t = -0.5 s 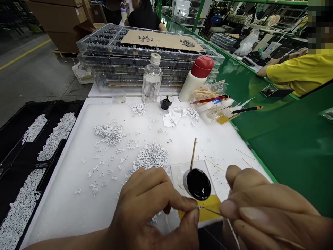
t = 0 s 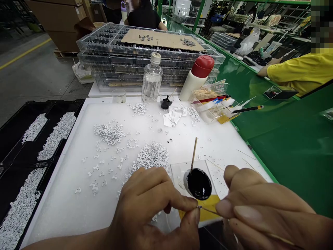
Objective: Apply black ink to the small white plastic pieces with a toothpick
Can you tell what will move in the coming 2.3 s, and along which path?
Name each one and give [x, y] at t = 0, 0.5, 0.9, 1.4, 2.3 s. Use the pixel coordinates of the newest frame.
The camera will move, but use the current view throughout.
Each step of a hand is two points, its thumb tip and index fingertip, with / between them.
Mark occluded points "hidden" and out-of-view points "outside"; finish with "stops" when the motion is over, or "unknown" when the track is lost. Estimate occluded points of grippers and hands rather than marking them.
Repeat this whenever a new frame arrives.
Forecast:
ink-tipped wooden toothpick: hidden [245, 208] [238, 198] [238, 197] [247, 228]
left hand: [177, 200]/[185, 219] [177, 197]/[184, 214] [177, 197]/[187, 214] [175, 196]/[186, 211] [178, 196]/[187, 216]

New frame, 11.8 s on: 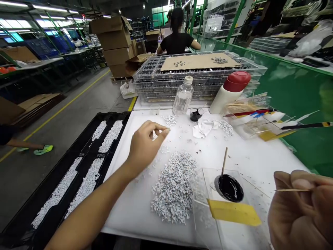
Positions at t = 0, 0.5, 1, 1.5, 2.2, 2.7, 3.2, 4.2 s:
ink-tipped wooden toothpick: hidden hidden [296, 187] [293, 186] [292, 186] [292, 189] [311, 209] [265, 204]
small white plastic piece: hidden hidden hidden [180, 159] [191, 159] [202, 183] [225, 210] [222, 206]
left hand: [168, 130]/[165, 133] [166, 141]/[162, 135] [179, 162]/[175, 158] [185, 161]/[180, 161] [195, 162]/[185, 163] [205, 194]/[197, 186] [221, 205]/[223, 211] [202, 195]/[213, 203]

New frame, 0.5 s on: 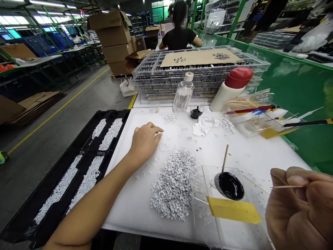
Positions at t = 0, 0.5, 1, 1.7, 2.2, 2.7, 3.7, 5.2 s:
ink-tipped wooden toothpick: hidden [299, 184] [295, 184] [295, 184] [294, 187] [315, 208] [267, 202] [263, 217]
small white plastic piece: hidden hidden [180, 157] [191, 157] [202, 181] [225, 207] [222, 204] [224, 203]
left hand: [166, 138]/[162, 132] [179, 159]/[175, 156] [185, 159]/[180, 159] [195, 160]/[185, 160] [205, 191]/[197, 183] [221, 203]/[222, 209] [202, 192]/[212, 201] [203, 192]/[208, 205]

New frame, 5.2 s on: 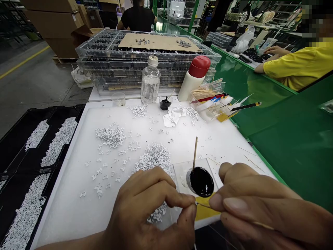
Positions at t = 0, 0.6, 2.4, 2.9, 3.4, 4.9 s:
left hand: [175, 196]/[180, 212] [177, 195]/[186, 209] [221, 193]/[201, 191] [182, 193]/[187, 207] [176, 192]/[185, 206] [178, 193]/[186, 207]

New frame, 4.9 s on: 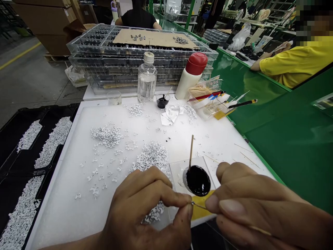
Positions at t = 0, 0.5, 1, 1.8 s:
ink-tipped wooden toothpick: hidden hidden [230, 217] [251, 202]

